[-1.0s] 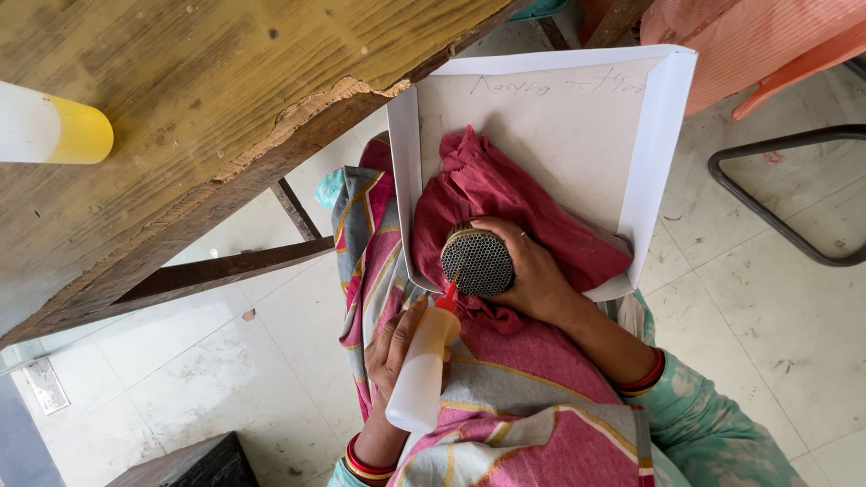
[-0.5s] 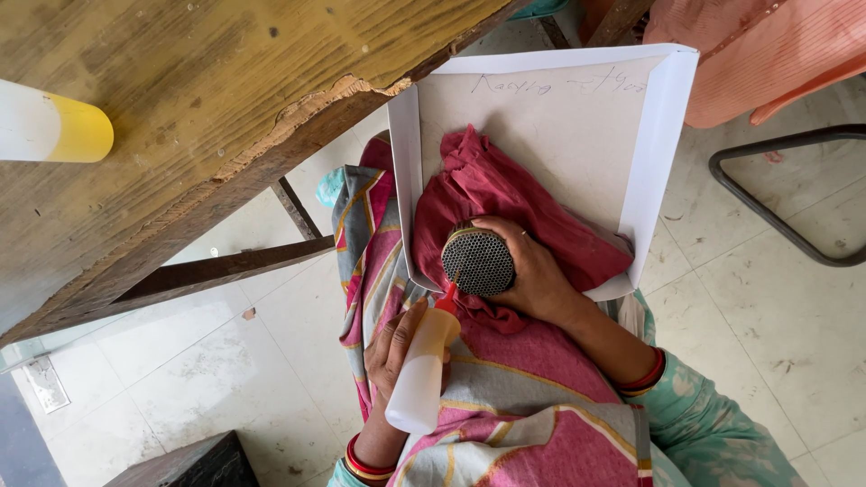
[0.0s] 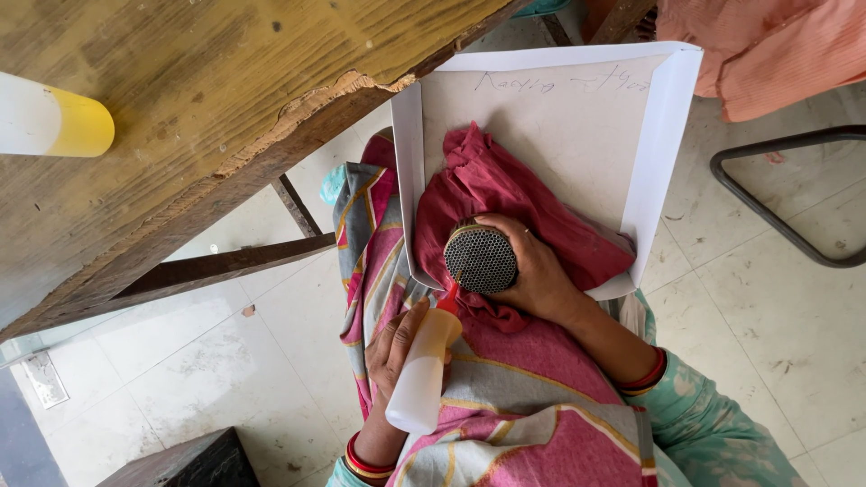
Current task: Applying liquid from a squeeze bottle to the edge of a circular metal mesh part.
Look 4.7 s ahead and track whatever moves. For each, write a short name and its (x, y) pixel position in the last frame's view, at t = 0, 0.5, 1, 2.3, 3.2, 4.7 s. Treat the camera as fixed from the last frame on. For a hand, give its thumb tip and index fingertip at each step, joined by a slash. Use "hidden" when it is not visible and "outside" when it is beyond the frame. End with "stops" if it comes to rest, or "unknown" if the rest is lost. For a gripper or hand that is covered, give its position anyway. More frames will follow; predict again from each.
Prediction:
squeeze bottle with red nozzle: (424, 365) (422, 367) (422, 369) (405, 359) (433, 336) (431, 342)
left hand: (454, 339)/(421, 301) (452, 340)/(420, 306) (451, 341)/(419, 305) (432, 340)/(420, 304) (458, 311)/(427, 275) (454, 312)/(429, 281)

